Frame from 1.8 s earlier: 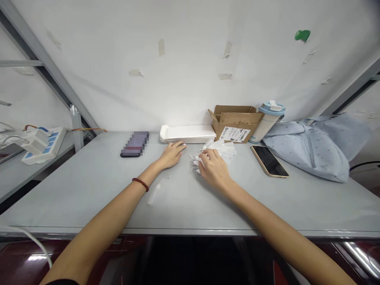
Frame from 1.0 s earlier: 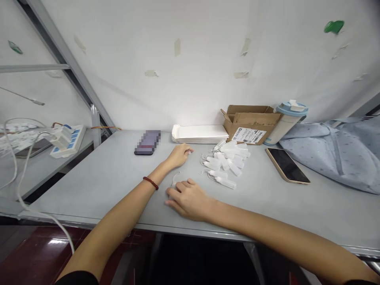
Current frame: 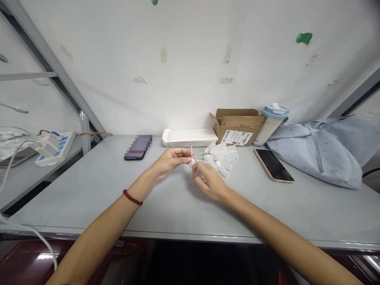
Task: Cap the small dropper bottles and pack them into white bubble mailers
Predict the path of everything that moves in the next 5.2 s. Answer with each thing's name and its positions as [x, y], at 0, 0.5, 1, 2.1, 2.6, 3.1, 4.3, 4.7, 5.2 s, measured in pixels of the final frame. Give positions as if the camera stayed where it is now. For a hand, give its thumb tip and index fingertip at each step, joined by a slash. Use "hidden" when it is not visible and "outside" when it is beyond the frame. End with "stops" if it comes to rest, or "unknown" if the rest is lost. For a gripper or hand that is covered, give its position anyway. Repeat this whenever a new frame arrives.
small translucent dropper bottle: [194, 165] [198, 164] [201, 165] [204, 164] [199, 159] [199, 160] [202, 163] [201, 159] [202, 164]
left hand: [192, 160]/[193, 157] [195, 160]/[195, 158] [197, 158]/[195, 164] [199, 163]/[199, 165] [194, 155]/[191, 163] [196, 160]/[195, 161] [200, 164]/[197, 170] [199, 158]/[195, 169] [199, 161]/[190, 172]
right hand: [197, 176]/[194, 176] [201, 164]/[202, 164] [202, 164]/[203, 163] [205, 161]/[205, 162] [199, 161]/[202, 158] [201, 157]/[204, 168] [204, 156]/[210, 167] [201, 161]/[198, 158] [202, 158]/[208, 170]

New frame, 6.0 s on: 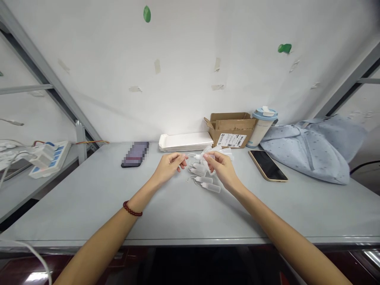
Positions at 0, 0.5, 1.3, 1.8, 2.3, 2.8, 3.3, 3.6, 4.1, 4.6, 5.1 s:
small translucent dropper bottle: [201, 158] [204, 156] [201, 160] [198, 162] [197, 163] [198, 162] [196, 163] [182, 154] [173, 153] stops
left hand: [187, 154]/[187, 163] [194, 163]/[193, 167] [192, 160]/[190, 166] [193, 161]/[189, 167] [193, 163]/[190, 170] [190, 160]/[190, 166] [190, 160]/[188, 167] [176, 153]/[175, 157] [165, 153]/[167, 156] [167, 154]/[169, 151] [190, 164]/[188, 169]
right hand: [204, 154]/[203, 158] [207, 152]/[206, 158] [204, 155]/[203, 161] [201, 158]/[200, 163] [200, 162]/[199, 165] [201, 159]/[200, 163] [198, 161]/[198, 163] [201, 164]/[200, 159] [198, 170]/[196, 166] [203, 164]/[198, 161] [208, 155]/[204, 157]

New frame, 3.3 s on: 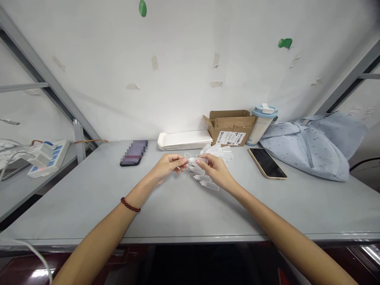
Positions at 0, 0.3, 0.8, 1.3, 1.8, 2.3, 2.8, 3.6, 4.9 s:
small translucent dropper bottle: [194, 161] [181, 152] [172, 152] stops
small translucent dropper bottle: [197, 165] [197, 165] [197, 165] [195, 164] [197, 158] [197, 156] [197, 157] [197, 158] [196, 159]
left hand: [189, 158]/[186, 165] [174, 151]/[174, 155] [164, 152]/[166, 154] [166, 152]/[168, 150] [189, 162]/[187, 167] [188, 163]/[186, 163] [187, 159]/[187, 163] [187, 160]/[187, 164] [189, 163]/[187, 168]
right hand: [197, 159]/[197, 161] [200, 162]/[199, 157] [198, 168]/[195, 164] [202, 162]/[197, 160] [207, 153]/[203, 155] [209, 150]/[205, 155] [208, 150]/[205, 155] [207, 151]/[204, 156] [206, 153]/[204, 160]

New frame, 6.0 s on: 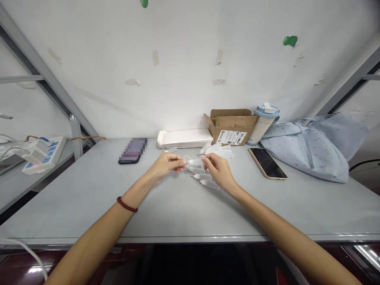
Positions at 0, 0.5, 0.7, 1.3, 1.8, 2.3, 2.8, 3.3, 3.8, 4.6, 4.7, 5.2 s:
small translucent dropper bottle: [195, 162] [196, 159] [197, 159] [196, 162] [180, 148] [171, 156] stops
small translucent dropper bottle: [197, 169] [197, 169] [197, 169] [197, 169] [197, 169] [197, 169] [197, 169] [197, 169] [194, 168] [195, 161] stops
left hand: [187, 162]/[185, 167] [187, 154]/[188, 162] [187, 155]/[187, 162] [190, 161]/[187, 168] [174, 149]/[173, 154] [163, 158]/[160, 164] [161, 156]/[160, 161] [160, 155]/[158, 160] [171, 157]/[167, 163] [183, 157]/[183, 161] stops
right hand: [202, 157]/[204, 166] [204, 153]/[204, 163] [205, 152]/[205, 162] [203, 155]/[203, 164] [197, 165]/[198, 160] [198, 171]/[194, 169] [200, 171]/[196, 170] [199, 171]/[196, 171] [198, 170]/[195, 167] [198, 164]/[194, 161] stops

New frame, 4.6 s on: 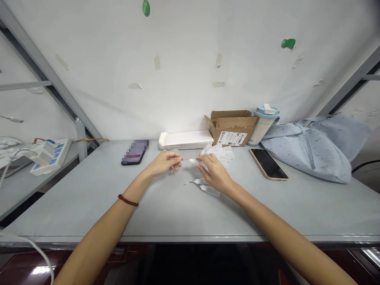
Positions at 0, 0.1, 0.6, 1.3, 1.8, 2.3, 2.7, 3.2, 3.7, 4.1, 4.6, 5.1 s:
small translucent dropper bottle: [195, 162] [195, 161] [194, 162] [194, 162] [194, 162] [194, 164] [195, 165] [193, 162] [193, 162] [193, 164] [194, 161] [176, 160]
left hand: [184, 158]/[184, 162] [185, 159]/[184, 163] [186, 160]/[185, 164] [186, 160]/[185, 165] [186, 162]/[185, 166] [188, 164]/[185, 170] [189, 165]/[187, 171] [186, 161]/[185, 166] [186, 161]/[184, 166] [187, 163]/[184, 168] [186, 158]/[184, 165] [169, 157]/[166, 162]
right hand: [199, 165]/[195, 162] [199, 165]/[195, 162] [198, 165]/[194, 162] [199, 165]/[194, 161] [199, 165]/[194, 162] [199, 166]/[193, 164] [200, 167]/[194, 164] [197, 166]/[195, 161] [198, 165]/[194, 161] [199, 167]/[194, 163] [199, 165]/[194, 160] [201, 169]/[199, 172]

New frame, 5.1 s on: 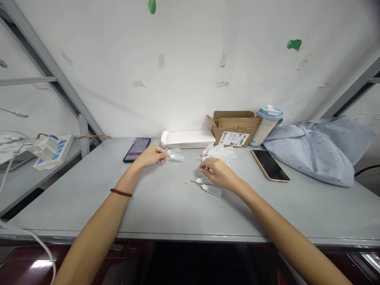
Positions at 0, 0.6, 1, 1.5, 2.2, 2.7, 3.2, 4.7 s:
small translucent dropper bottle: [203, 180] [203, 180] [203, 180] [202, 180] [201, 171] [200, 160] [200, 160] [199, 163]
left hand: [170, 155]/[167, 160] [167, 156]/[163, 161] [165, 154]/[162, 159] [171, 158]/[170, 158] [174, 155]/[173, 156] [188, 163]/[189, 165] [189, 164]/[189, 165] [192, 165]/[192, 170]
right hand: [202, 168]/[200, 171] [207, 178]/[203, 177] [205, 178]/[202, 176] [205, 181]/[203, 178] [203, 172]/[200, 170] [205, 159]/[202, 160] [205, 158]/[203, 162] [203, 160]/[202, 166]

